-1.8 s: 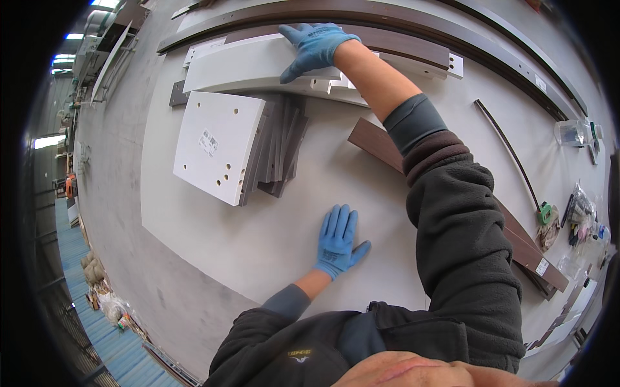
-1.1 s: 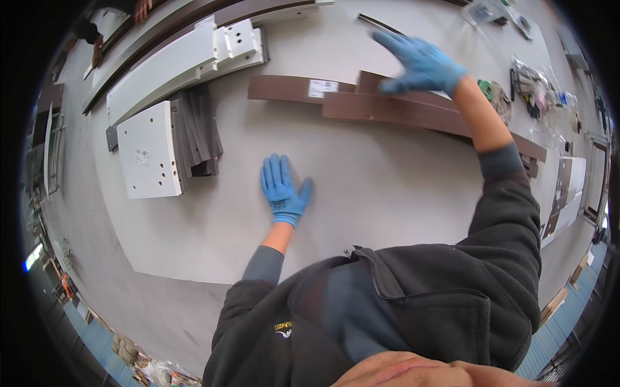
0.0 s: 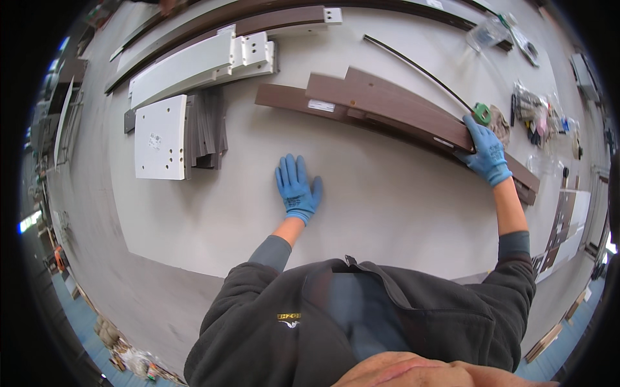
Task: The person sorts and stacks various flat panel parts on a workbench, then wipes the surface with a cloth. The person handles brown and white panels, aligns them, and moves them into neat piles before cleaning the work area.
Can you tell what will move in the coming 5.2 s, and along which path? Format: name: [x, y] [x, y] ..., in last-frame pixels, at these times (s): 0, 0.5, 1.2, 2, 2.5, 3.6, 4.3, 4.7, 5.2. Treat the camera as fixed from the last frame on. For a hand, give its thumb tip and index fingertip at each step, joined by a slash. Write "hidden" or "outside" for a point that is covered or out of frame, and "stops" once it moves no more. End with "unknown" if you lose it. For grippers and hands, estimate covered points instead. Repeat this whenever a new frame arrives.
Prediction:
bunch of plain brown panels: [402, 109] [220, 11] [202, 35] [269, 20] [269, 20] hidden hidden hidden hidden
bunch of drilled brown panels: hidden [402, 119] [402, 119] [402, 119] [417, 121] [194, 31] stops
left hand: [317, 179]/[300, 157] [324, 183]/[306, 160] [329, 187]/[315, 165] [323, 186]/[308, 161] [318, 183]/[305, 159] [330, 187]/[315, 165] [330, 188]/[315, 165] [328, 187]/[313, 163] [321, 183]/[307, 159]
right hand: [458, 149]/[465, 112] [275, 15]/outside [227, 32]/[236, 20] [417, 126]/[418, 75] [459, 157]/[463, 122] [234, 28]/[220, 10] [228, 32]/[215, 11] [236, 10]/outside [454, 169]/[465, 124]

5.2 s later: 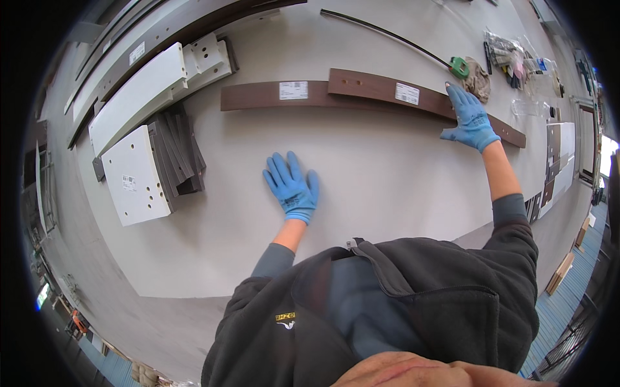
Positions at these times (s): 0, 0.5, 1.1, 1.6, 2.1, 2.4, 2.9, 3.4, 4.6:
pair of labeled brown panels: [378, 94] [371, 86] [323, 38] [162, 46] [148, 68] [136, 81] stops
long narrow brown panel: hidden [334, 127] [334, 127] [334, 127] [334, 127] [334, 127] [334, 127] [362, 117] [133, 94]
right hand: [444, 129]/[446, 81] [452, 123]/[451, 93] [445, 94]/[446, 48] [180, 54]/[167, 27] [155, 81]/[147, 60] [148, 87]/[133, 62] [429, 128]/[430, 94] [431, 125]/[427, 96] [125, 91]/[121, 79]

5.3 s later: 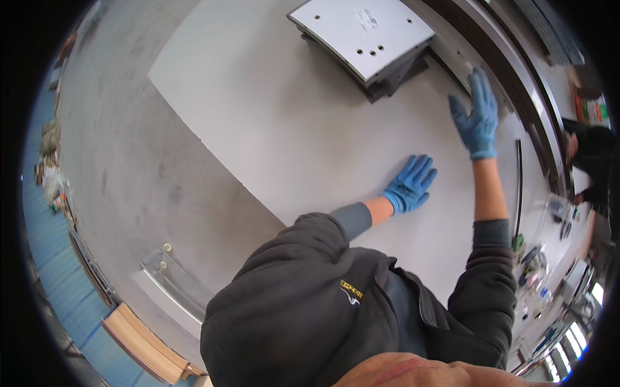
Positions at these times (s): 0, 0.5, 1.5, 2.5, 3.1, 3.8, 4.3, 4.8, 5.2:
beige cloth: [518, 255] [518, 255] [479, 296] [481, 179] [396, 125] [290, 46] [172, 19] outside outside
left hand: [425, 195]/[432, 171] [220, 176]/[199, 176] [400, 219]/[414, 194] [407, 226]/[417, 199] [310, 189]/[315, 173] [172, 61]/[159, 60] [177, 65]/[164, 59] stops
right hand: [452, 95]/[471, 74] [463, 233]/[478, 231] [469, 293]/[473, 294] [466, 176]/[481, 170] [382, 128]/[400, 116] [277, 42]/[299, 33] [181, 21]/[185, 17] outside outside

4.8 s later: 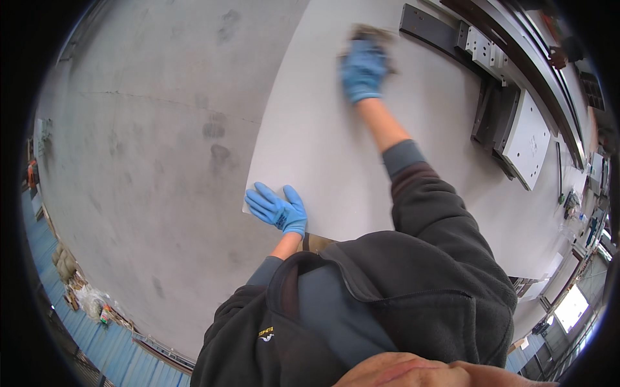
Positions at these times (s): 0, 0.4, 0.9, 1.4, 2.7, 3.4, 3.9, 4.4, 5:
beige cloth: [370, 50] [248, 76] [355, 15] [271, 208] [452, 253] [413, 130] [378, 219] [385, 211] [510, 228]
left hand: [286, 186]/[257, 183] [289, 186]/[259, 182] [291, 188]/[260, 183] [235, 218]/[222, 203] [261, 182]/[243, 169] [270, 181]/[248, 169] [280, 209]/[266, 191] [364, 230]/[370, 213] [416, 227]/[422, 199]
right hand: [347, 56]/[354, 49] [271, 64]/[267, 64] [330, 9]/outside [277, 226]/[260, 215] [436, 258]/[441, 252] [384, 153]/[395, 146] [378, 242]/[381, 231] [373, 228]/[393, 214] [493, 235]/[498, 232]

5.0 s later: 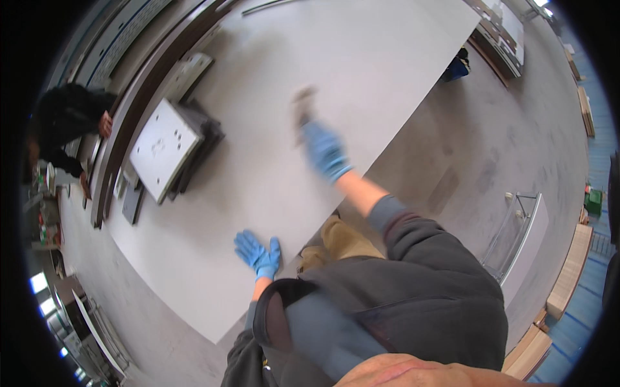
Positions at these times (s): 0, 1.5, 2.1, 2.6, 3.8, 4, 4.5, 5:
beige cloth: [305, 111] [358, 47] [404, 19] [466, 2] outside outside outside outside
left hand: [275, 240]/[244, 231] [328, 103]/[297, 111] outside outside outside outside outside outside
right hand: [308, 144]/[306, 134] [376, 54]/[371, 43] [404, 13]/[399, 5] outside outside outside outside outside

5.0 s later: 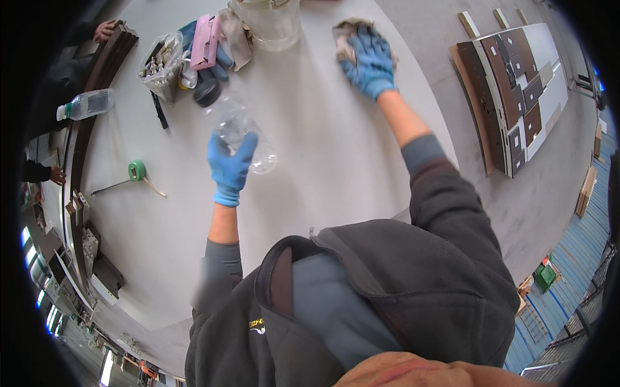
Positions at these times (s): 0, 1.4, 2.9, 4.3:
beige cloth: [356, 43] [336, 98] stops
clear bottle with black cap: [235, 128] [186, 135] stops
left hand: [252, 135]/[234, 121] [232, 134]/[202, 134] stops
right hand: [341, 57]/[352, 34] [375, 52]/[377, 58] [371, 40]/[368, 47] [373, 37]/[370, 41]

